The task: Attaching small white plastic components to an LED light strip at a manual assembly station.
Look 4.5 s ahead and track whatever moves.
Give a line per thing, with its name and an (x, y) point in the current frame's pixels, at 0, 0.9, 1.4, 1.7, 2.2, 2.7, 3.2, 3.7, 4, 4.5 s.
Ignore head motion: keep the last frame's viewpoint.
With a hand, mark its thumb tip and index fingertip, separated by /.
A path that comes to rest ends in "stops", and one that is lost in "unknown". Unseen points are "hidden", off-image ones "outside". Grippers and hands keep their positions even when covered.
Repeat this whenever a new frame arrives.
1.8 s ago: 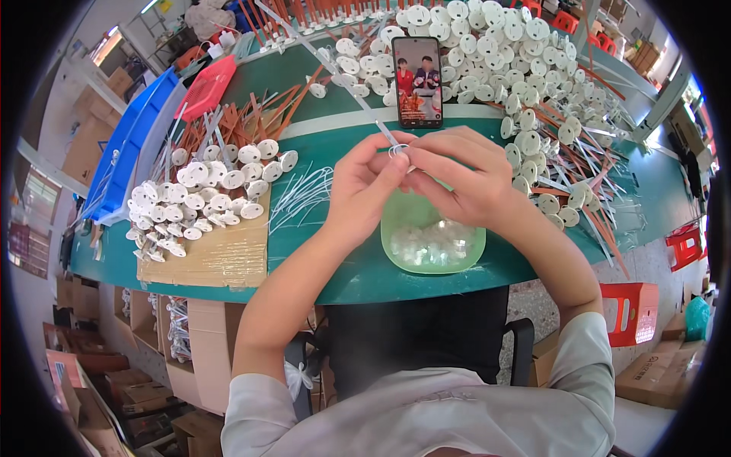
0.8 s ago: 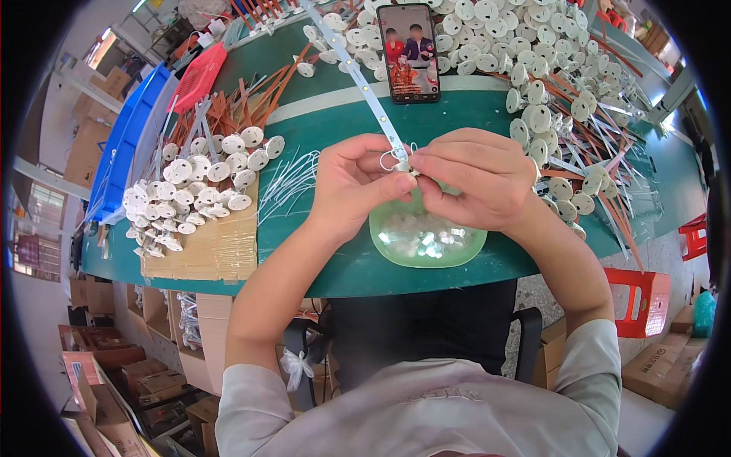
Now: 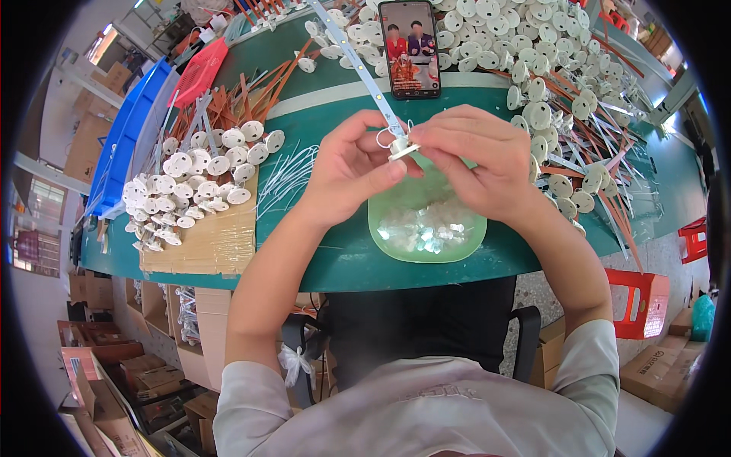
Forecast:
LED strip with round white base: (362, 71) (290, 127) (297, 124) (305, 139) (306, 148) (313, 143) (324, 149) (319, 147) (307, 122) (134, 108)
small clear plastic tab: hidden hidden (409, 143) (407, 150) (408, 155) (411, 162) hidden hidden hidden hidden
left hand: (402, 168)/(401, 130) (412, 164)/(388, 121) (399, 155)/(374, 111) (402, 163)/(375, 95) (402, 169)/(388, 108) (400, 189)/(391, 116) (405, 174)/(395, 116) (408, 182)/(403, 119) (402, 172)/(396, 108) (137, 122)/(143, 126)
right hand: (429, 145)/(418, 132) (421, 228)/(408, 213) (424, 144)/(420, 132) (422, 150)/(419, 143) (422, 155)/(418, 147) (422, 165)/(417, 156) (423, 153)/(424, 148) (423, 162)/(422, 160) (416, 164)/(409, 150) (402, 177)/(403, 171)

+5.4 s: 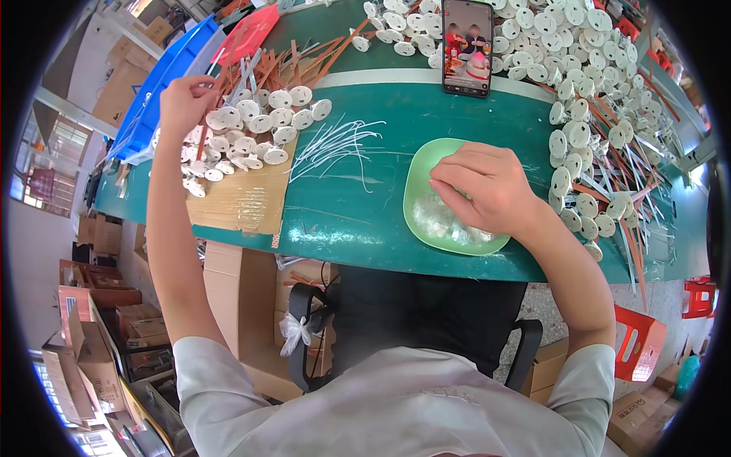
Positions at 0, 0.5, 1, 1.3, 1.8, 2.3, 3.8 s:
left hand: (214, 92)/(212, 83) (216, 61)/(214, 55) (439, 86)/(424, 92) (426, 112)/(414, 114) (434, 120)/(422, 127) (430, 120)/(421, 128) (427, 118)/(419, 130)
right hand: (442, 183)/(441, 177) (445, 184)/(444, 176) (453, 167)/(473, 179) (453, 172)/(475, 182) (461, 175)/(459, 171) (479, 204)/(478, 194) (477, 197)/(485, 187)

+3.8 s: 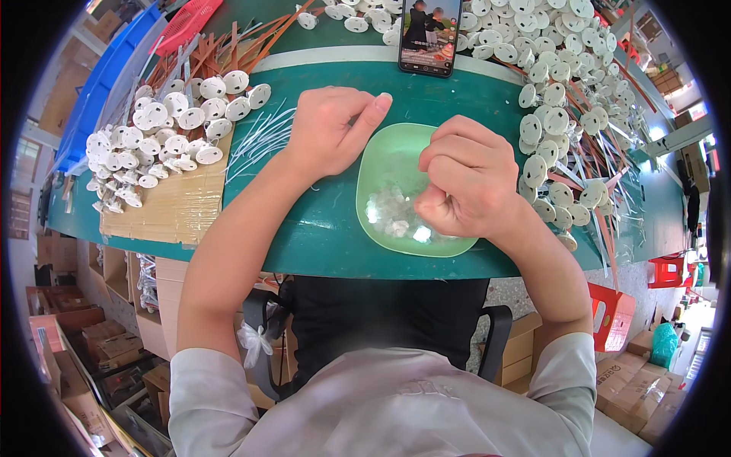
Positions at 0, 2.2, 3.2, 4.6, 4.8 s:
LED strip with round white base: hidden hidden (618, 186) (500, 56) (420, 3)
left hand: (382, 101)/(372, 114) (385, 103)/(369, 115) (390, 110)/(373, 118) (403, 103)/(434, 124) (408, 106)/(420, 93)
right hand: (442, 190)/(452, 180) (610, 192)/(614, 184) (613, 180)/(620, 172) (551, 59)/(554, 42) (427, 124)/(434, 95)

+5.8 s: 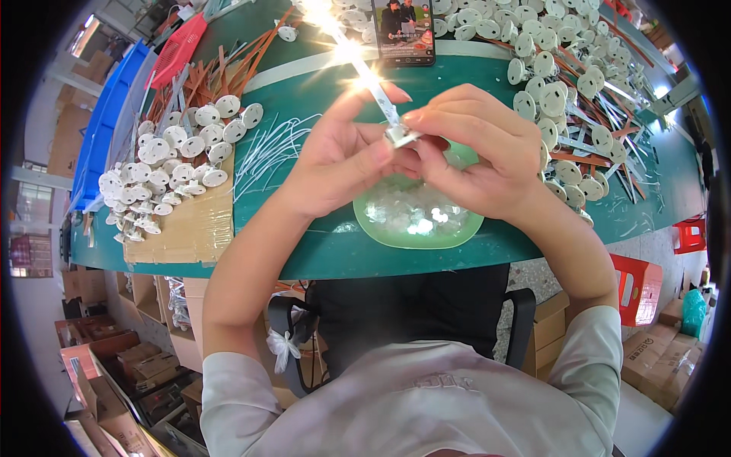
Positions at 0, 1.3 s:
LED strip with round white base: (360, 66) (266, 94)
left hand: (389, 140)/(404, 89) (382, 118)/(361, 76)
right hand: (426, 136)/(414, 114) (410, 208)/(406, 204)

